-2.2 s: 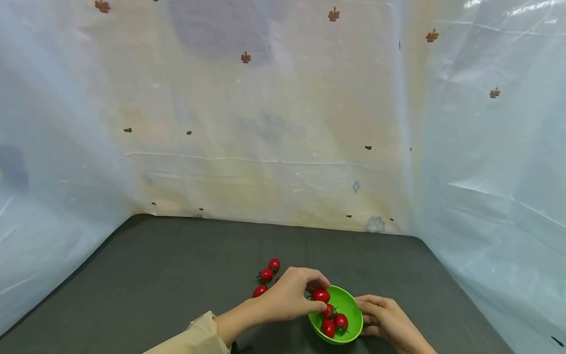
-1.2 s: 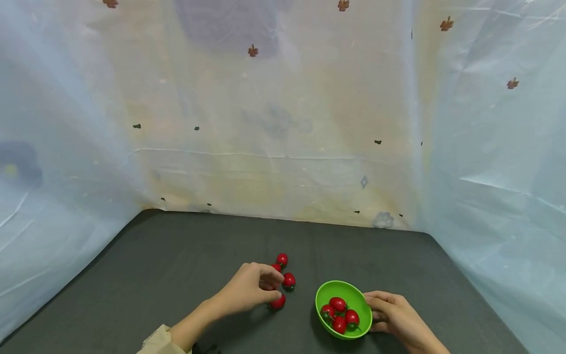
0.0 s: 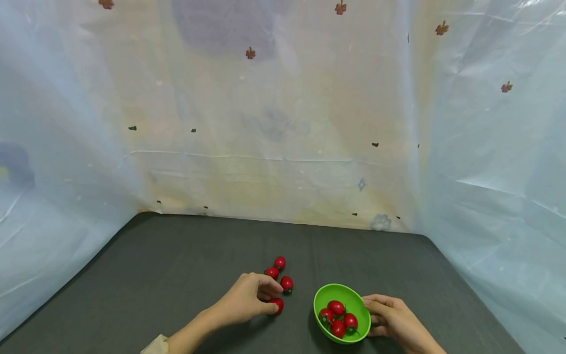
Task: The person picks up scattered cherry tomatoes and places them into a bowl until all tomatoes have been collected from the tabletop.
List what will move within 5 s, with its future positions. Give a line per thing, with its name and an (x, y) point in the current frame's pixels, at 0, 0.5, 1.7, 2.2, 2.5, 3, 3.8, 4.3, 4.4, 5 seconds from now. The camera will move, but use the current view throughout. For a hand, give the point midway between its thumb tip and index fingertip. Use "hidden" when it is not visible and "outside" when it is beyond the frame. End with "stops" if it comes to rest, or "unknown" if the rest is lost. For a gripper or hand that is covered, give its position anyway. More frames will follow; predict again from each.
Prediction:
red cherry tomato: (276, 306) (276, 312) (277, 314) (279, 313) (279, 313) (281, 314) (292, 298) (320, 296) (324, 297) (324, 309)
left hand: (276, 303) (276, 316) (277, 319) (279, 318) (279, 319) (281, 319) (294, 302) (323, 299) (326, 301) (328, 302)

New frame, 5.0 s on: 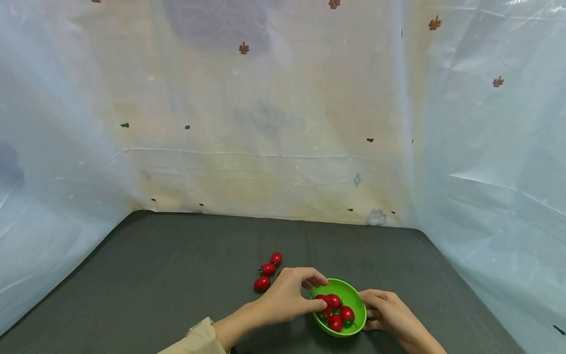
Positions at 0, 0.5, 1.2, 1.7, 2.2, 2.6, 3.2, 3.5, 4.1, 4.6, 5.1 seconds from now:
left hand: (325, 297) (306, 284) (264, 265) (264, 269) (265, 278) (265, 281) (267, 292) (268, 296) (270, 293) (271, 288) (272, 284)

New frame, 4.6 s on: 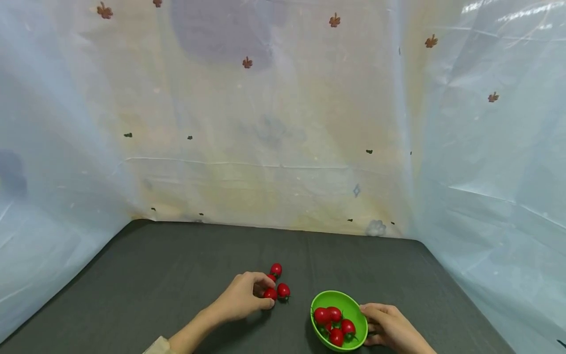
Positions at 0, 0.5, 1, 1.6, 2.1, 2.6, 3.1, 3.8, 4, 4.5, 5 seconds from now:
red cherry tomato: (270, 295) (271, 293) (276, 286) (281, 286) (291, 282) (306, 286) (328, 300) (338, 321) stops
left hand: (272, 299) (272, 295) (277, 288) (281, 286) (292, 284) (308, 288) (329, 299) (300, 276) (284, 267) (270, 273) (267, 275)

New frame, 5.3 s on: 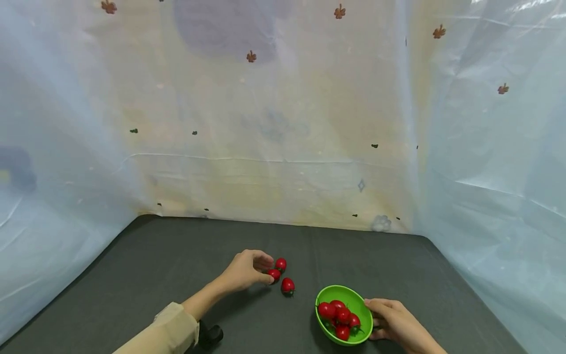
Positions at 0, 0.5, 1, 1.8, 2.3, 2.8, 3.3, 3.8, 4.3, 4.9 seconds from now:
red cherry tomato: (274, 275) (274, 275) (273, 276) (271, 272) (272, 263) (284, 261) (304, 270) (326, 278) (338, 292) (339, 294)
left hand: (270, 273) (269, 276) (271, 279) (270, 273) (272, 265) (283, 264) (303, 273) (325, 283) (338, 294) (331, 277)

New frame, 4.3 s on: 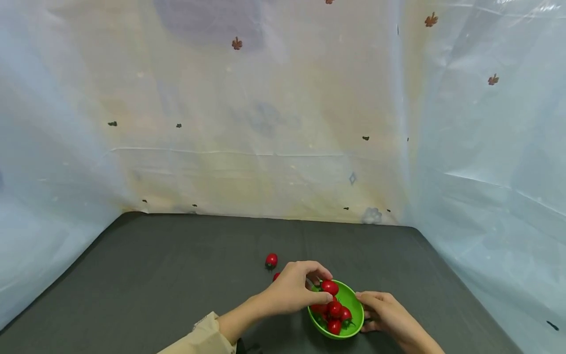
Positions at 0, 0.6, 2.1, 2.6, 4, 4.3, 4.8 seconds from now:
left hand: (329, 290) (322, 273) (278, 282) (279, 286) (281, 288) (284, 283) (289, 280)

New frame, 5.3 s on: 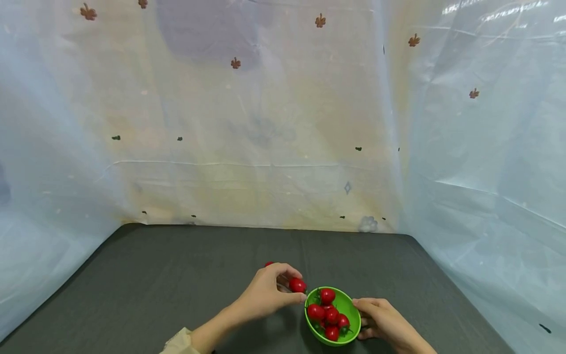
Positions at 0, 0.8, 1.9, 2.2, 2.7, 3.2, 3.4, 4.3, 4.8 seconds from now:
red cherry tomato: (298, 286) (322, 302) (325, 314) (321, 322) (322, 328) stops
left hand: (301, 291) (326, 307) (331, 320) (330, 321) (316, 306) (269, 257) (266, 254) (268, 261) (270, 268)

